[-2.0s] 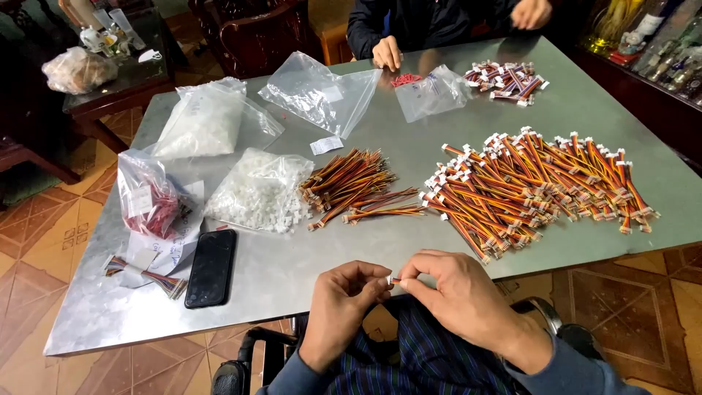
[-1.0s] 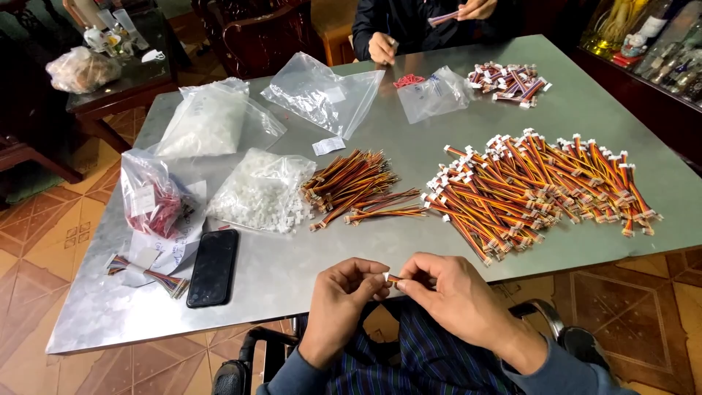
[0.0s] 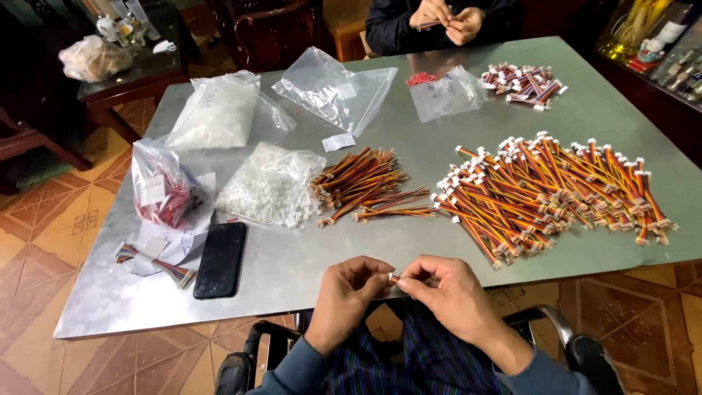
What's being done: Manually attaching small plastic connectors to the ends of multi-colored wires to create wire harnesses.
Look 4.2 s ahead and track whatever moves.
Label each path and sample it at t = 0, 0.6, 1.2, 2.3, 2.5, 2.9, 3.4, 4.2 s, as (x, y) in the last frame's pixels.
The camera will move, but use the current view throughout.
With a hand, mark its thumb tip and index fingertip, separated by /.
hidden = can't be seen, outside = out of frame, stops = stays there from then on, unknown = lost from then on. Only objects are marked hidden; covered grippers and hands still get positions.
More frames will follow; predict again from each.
red, yellow and black wire bundle: (399, 281) (398, 276) (396, 274) (452, 305) (454, 305) (457, 304) (456, 304) (465, 206)
small white plastic connector: (392, 278) (389, 272) (389, 269) (418, 258) (417, 260) (419, 260) (417, 260) (436, 200)
red, yellow and black wire bundle: hidden hidden hidden hidden hidden (371, 207) (382, 198) (378, 240)
left hand: (388, 276)/(393, 275) (382, 264)/(391, 269) (385, 261)/(391, 276) (359, 222)/(363, 214) (354, 218)/(357, 221) (361, 219)/(356, 222) (355, 203)/(364, 195) (383, 276)/(378, 263)
right hand: (399, 282)/(401, 292) (397, 276)/(396, 287) (395, 276)/(393, 282) (421, 265)/(423, 278) (421, 266)/(424, 280) (423, 266)/(427, 282) (421, 266)/(425, 282) (444, 205)/(449, 188)

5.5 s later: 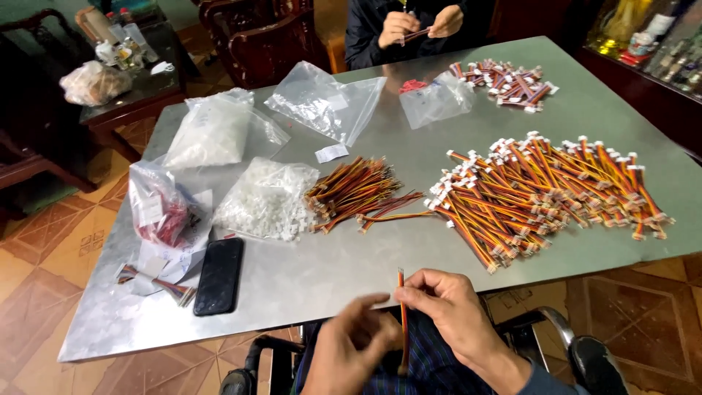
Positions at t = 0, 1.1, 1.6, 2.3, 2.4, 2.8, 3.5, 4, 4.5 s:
red, yellow and black wire bundle: (404, 320) (427, 297) (419, 296) (422, 299) (423, 299) (424, 301) (401, 294) stops
small white plastic connector: hidden hidden hidden hidden hidden (316, 255) (376, 288) (389, 292) (391, 294)
left hand: (395, 331)/(391, 298) (340, 257)/(337, 246) (289, 214)/(284, 207) (307, 245)/(320, 235) (296, 237)/(306, 230) (330, 257)/(312, 258) (370, 283)/(378, 284) (384, 286)/(391, 285) (388, 288)/(394, 287)
right hand: (396, 291)/(398, 299) (402, 278)/(400, 288) (401, 283)/(401, 295) (400, 285)/(402, 297) (401, 285)/(403, 297) (401, 285)/(401, 294) (400, 294)/(402, 304) (403, 296)/(403, 308) (407, 296)/(411, 310)

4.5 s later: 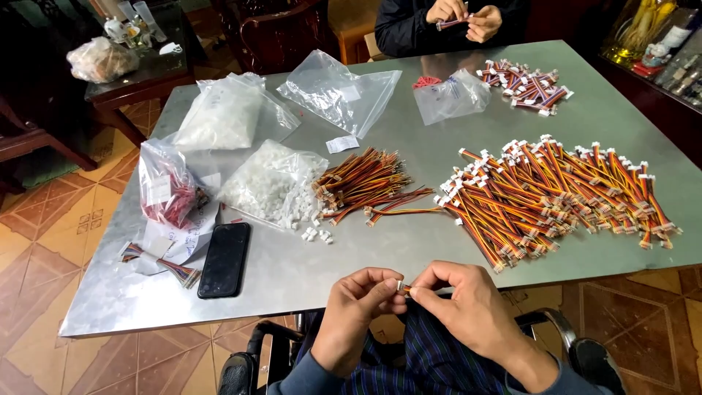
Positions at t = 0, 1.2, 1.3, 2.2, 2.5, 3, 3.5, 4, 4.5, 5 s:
red, yellow and black wire bundle: (405, 212) (405, 212) (405, 212) (405, 212) (405, 212) (405, 210) (395, 226) (409, 240) (417, 256) (417, 279)
left hand: (396, 280)/(402, 280) (398, 281)/(403, 284) (398, 281)/(403, 284) (398, 278)/(402, 290) (402, 276)/(403, 288) (376, 212)/(373, 209) (366, 222)/(364, 223) (401, 278)/(393, 276) (406, 290)/(392, 284) (407, 314)/(397, 291)
right hand: (415, 289)/(418, 303) (410, 287)/(408, 297) (411, 283)/(412, 296) (405, 288)/(408, 300) (407, 288)/(407, 300) (434, 253)/(438, 229) (445, 246)/(451, 225) (401, 279)/(399, 274) (399, 285)/(407, 295) (413, 268)/(419, 272)

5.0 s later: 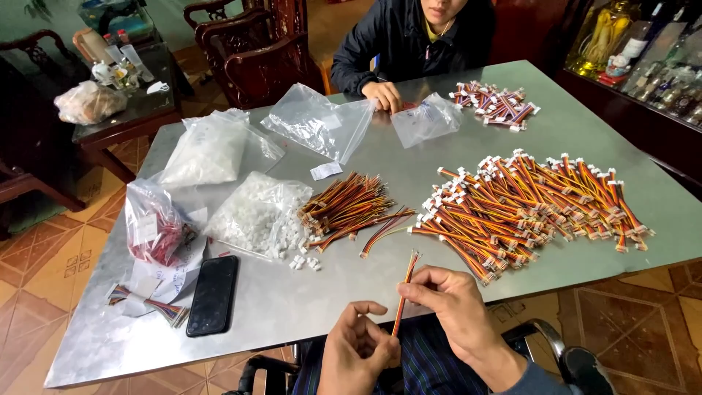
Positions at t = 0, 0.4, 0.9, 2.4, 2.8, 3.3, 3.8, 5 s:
red, yellow and black wire bundle: (403, 300) (397, 340) (397, 366) (438, 323) (431, 328) (431, 332) (431, 333) (400, 310)
small white plastic connector: hidden hidden hidden (348, 279) (380, 298) (385, 302) (387, 303) (391, 307)
left hand: (397, 336)/(386, 313) (386, 321)/(379, 311) (396, 313)/(390, 319) (346, 283)/(350, 276) (374, 293)/(384, 289) (381, 295)/(391, 295) (381, 297)/(391, 297) (388, 303)/(395, 304)
right hand: (399, 289)/(405, 293) (388, 307)/(397, 316) (385, 328)/(410, 340) (404, 298)/(408, 308) (399, 303)/(399, 314) (397, 307)/(396, 317) stops

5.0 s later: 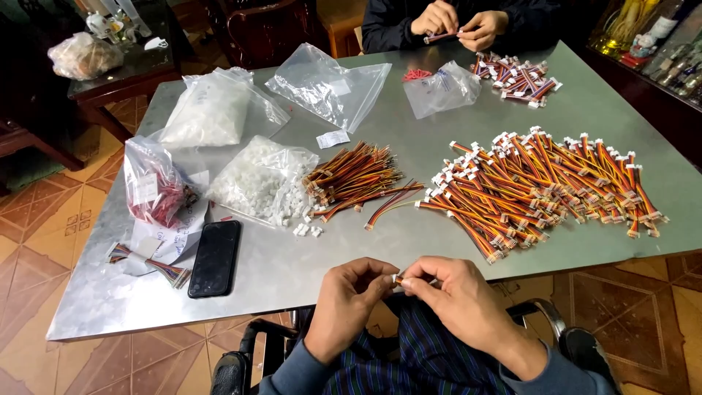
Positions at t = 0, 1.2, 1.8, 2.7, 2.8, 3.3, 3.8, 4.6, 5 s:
red, yellow and black wire bundle: (406, 282) (399, 283) (454, 212) hidden hidden hidden hidden hidden hidden
small white plastic connector: (395, 279) (390, 279) (419, 204) hidden hidden hidden hidden hidden hidden
red, yellow and black wire bundle: (387, 204) (387, 204) (386, 204) (418, 247) (423, 252) (409, 242) (419, 267) (414, 343) (392, 282)
left hand: (392, 275)/(400, 277) (384, 271)/(389, 285) (377, 227)/(361, 213) (399, 280)/(391, 283) (412, 295)/(394, 286) (403, 281)/(397, 294) (399, 303)/(394, 316) (405, 289)/(399, 297) (387, 268)/(384, 287)
right hand: (402, 282)/(402, 292) (394, 285)/(394, 295) (449, 204)/(448, 215) (401, 249)/(405, 263) (405, 253)/(414, 275) (397, 282)/(403, 287) (419, 255)/(422, 261) (393, 306)/(418, 313) (391, 283)/(394, 297)

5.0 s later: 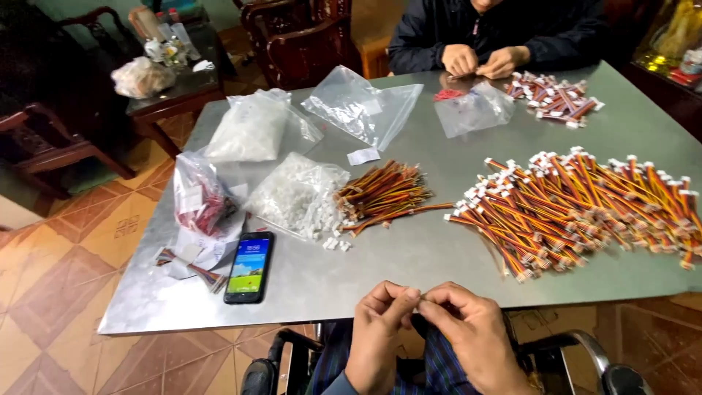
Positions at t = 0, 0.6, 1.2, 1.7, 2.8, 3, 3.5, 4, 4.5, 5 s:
red, yellow and black wire bundle: (420, 301) (467, 312) (431, 298) (430, 299) (430, 299) (430, 295) (428, 299) (461, 266) hidden hidden
small white plastic connector: hidden (339, 237) (418, 293) (419, 295) (421, 295) (423, 291) (420, 293) (437, 254) (449, 216) (449, 216)
red, yellow and black wire bundle: hidden hidden hidden hidden hidden hidden hidden hidden (373, 220) (423, 241)
left hand: (415, 287)/(411, 305) (349, 246)/(341, 251) (413, 290)/(422, 288) (415, 290)/(426, 290) (421, 292)/(423, 294) (417, 287)/(423, 283) (415, 286)/(421, 300) (398, 261)/(393, 256) (349, 219)/(353, 218) (411, 281)/(413, 298)
right hand: (419, 302)/(421, 316) (443, 287)/(446, 301) (433, 299)/(432, 312) (432, 300)/(430, 309) (431, 299)/(430, 310) (430, 294)/(433, 309) (427, 299)/(423, 311) (447, 259)/(443, 269) (440, 278)/(440, 272) (412, 281)/(409, 281)

